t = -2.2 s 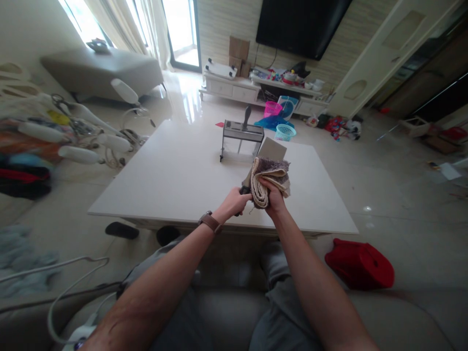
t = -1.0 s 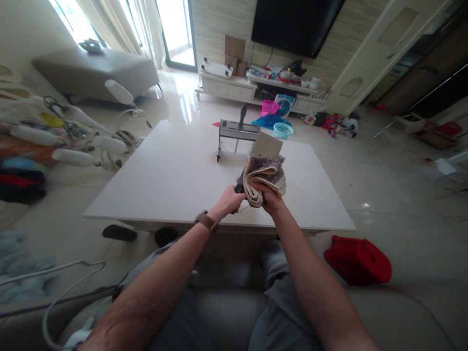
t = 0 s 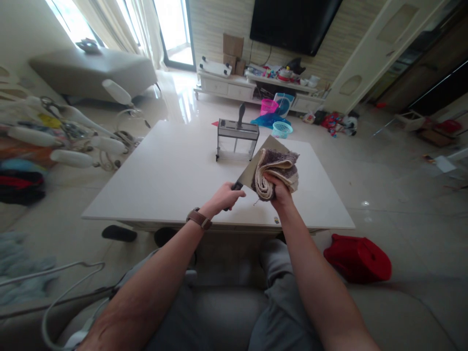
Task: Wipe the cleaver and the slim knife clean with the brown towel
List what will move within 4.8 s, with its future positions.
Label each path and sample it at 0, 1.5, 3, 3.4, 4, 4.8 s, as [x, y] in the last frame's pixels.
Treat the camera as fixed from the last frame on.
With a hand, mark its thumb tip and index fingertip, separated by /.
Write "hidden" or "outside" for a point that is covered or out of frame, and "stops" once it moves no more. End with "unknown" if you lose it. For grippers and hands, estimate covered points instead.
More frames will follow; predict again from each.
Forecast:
steel cleaver with black handle: [256, 164] [254, 194] [254, 154] [257, 171] stops
left hand: [245, 194]/[237, 197] [234, 207]/[226, 206] [254, 182]/[251, 196] [258, 194]/[252, 205] [254, 205]/[252, 205] [254, 205]/[250, 207]

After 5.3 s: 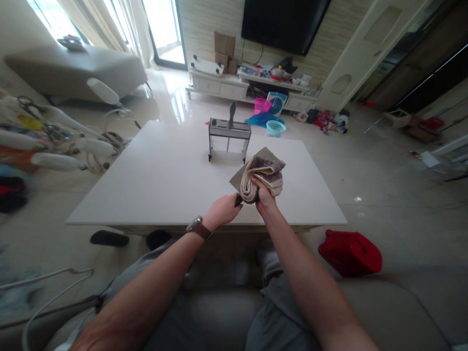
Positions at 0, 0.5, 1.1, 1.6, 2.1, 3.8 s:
steel cleaver with black handle: [246, 173] [226, 158] [209, 153] [213, 151] [230, 151] [223, 168]
brown towel: [261, 177] [281, 173] [246, 176] [230, 196] [229, 206] hidden
left hand: [243, 204]/[242, 202] [235, 184]/[225, 192] [237, 178]/[232, 178] [230, 183]/[227, 185] [227, 181]/[226, 180] unknown
right hand: [254, 175]/[258, 172] [281, 169]/[281, 168] [262, 167]/[249, 167] [229, 178]/[231, 178] [226, 179]/[226, 183] [231, 185]/[232, 187]

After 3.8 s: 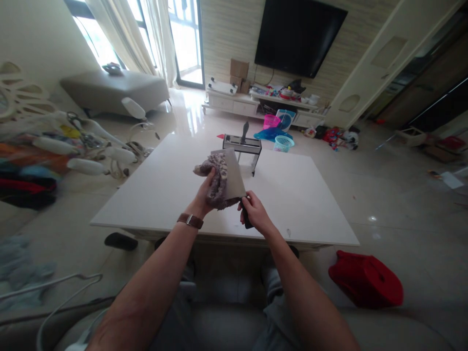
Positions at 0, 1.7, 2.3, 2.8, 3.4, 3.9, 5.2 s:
steel cleaver with black handle: [234, 180] [240, 168] [238, 165] [228, 188] [235, 197] [235, 196] [228, 175]
brown towel: hidden [228, 189] [227, 185] [195, 171] [207, 180] [206, 179] [213, 182]
right hand: [241, 197]/[241, 199] [244, 193]/[244, 196] [245, 193]/[244, 195] [245, 202]/[245, 205] [251, 207]/[251, 209] [252, 207]/[252, 209] [237, 199]/[238, 201]

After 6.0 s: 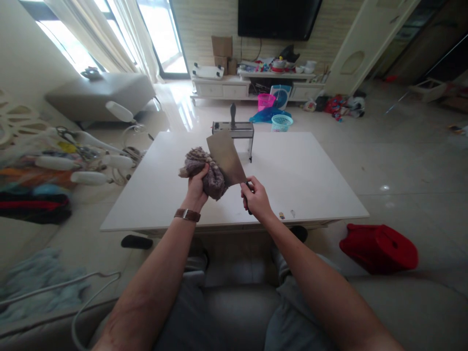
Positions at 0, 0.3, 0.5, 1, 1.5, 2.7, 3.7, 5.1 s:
steel cleaver with black handle: [228, 162] [234, 156] [236, 155] [228, 157] [230, 149] [220, 154] [230, 177] [221, 162]
brown towel: [205, 172] [219, 176] [220, 173] [218, 175] [205, 164] [221, 175] [193, 175] [197, 168]
left hand: [210, 164]/[209, 163] [217, 165]/[225, 166] [214, 164]/[223, 164] [224, 171]/[225, 169] [190, 163]/[197, 158] [225, 167]/[222, 166] [204, 173]/[201, 167] [193, 158]/[199, 158]
right hand: [240, 183]/[243, 185] [244, 181]/[247, 184] [246, 180]/[248, 183] [236, 184]/[240, 187] [243, 187]/[246, 180] [238, 195]/[237, 189] [252, 196]/[254, 195] [237, 193]/[243, 192]

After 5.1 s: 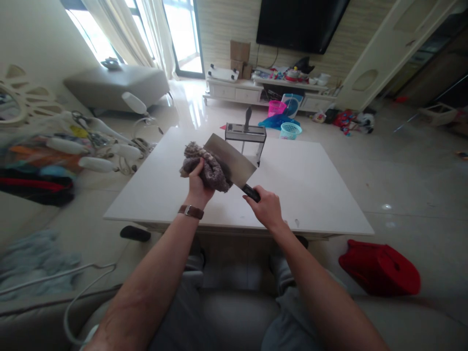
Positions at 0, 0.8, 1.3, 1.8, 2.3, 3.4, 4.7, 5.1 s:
steel cleaver with black handle: [231, 164] [227, 168] [225, 160] [233, 159] [231, 168] [238, 157] [233, 182] [238, 185]
brown towel: [207, 167] [209, 171] [221, 175] [236, 183] [213, 173] [221, 171] [200, 167] [207, 173]
left hand: [205, 156]/[210, 157] [212, 161]/[215, 162] [222, 166]/[220, 165] [244, 178]/[240, 175] [214, 163]/[211, 161] [220, 165]/[224, 162] [205, 161]/[205, 158] [216, 169]/[214, 164]
right hand: [244, 197]/[250, 196] [238, 203]/[241, 200] [246, 201]/[242, 197] [252, 199]/[248, 195] [246, 202]/[244, 199] [255, 189]/[246, 196] [256, 195]/[251, 202] [262, 194]/[258, 203]

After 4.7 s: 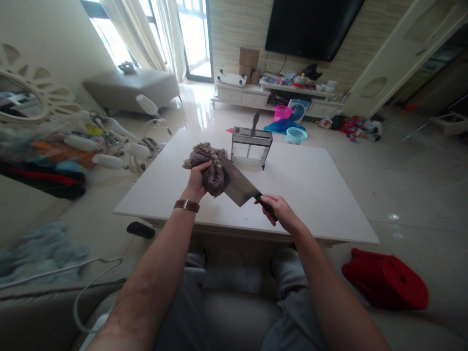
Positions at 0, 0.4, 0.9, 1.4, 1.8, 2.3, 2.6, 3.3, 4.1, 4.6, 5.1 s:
steel cleaver with black handle: [238, 183] [243, 187] [242, 171] [235, 173] [238, 159] [244, 161] [245, 157] [243, 155] [253, 153] [245, 168] [245, 161]
brown towel: [208, 168] [214, 174] [223, 170] [211, 169] [229, 175] [227, 173] [239, 181] [237, 180] [239, 177] [223, 170] [238, 177]
left hand: [213, 162]/[213, 160] [223, 171]/[221, 165] [224, 163]/[226, 162] [214, 159]/[216, 159] [234, 167]/[235, 166] [232, 166]/[233, 166] [249, 177]/[247, 175] [245, 176]/[245, 174] [234, 168]/[238, 168] [227, 163]/[228, 164] [244, 171]/[241, 168]
right hand: [260, 197]/[256, 204] [267, 197]/[262, 205] [260, 191]/[254, 197] [255, 190]/[250, 197] [255, 189]/[251, 196] [260, 186]/[255, 193] [258, 185]/[258, 196] [259, 185]/[258, 196] [264, 193]/[268, 185] [251, 204]/[254, 200] [252, 204]/[252, 193]

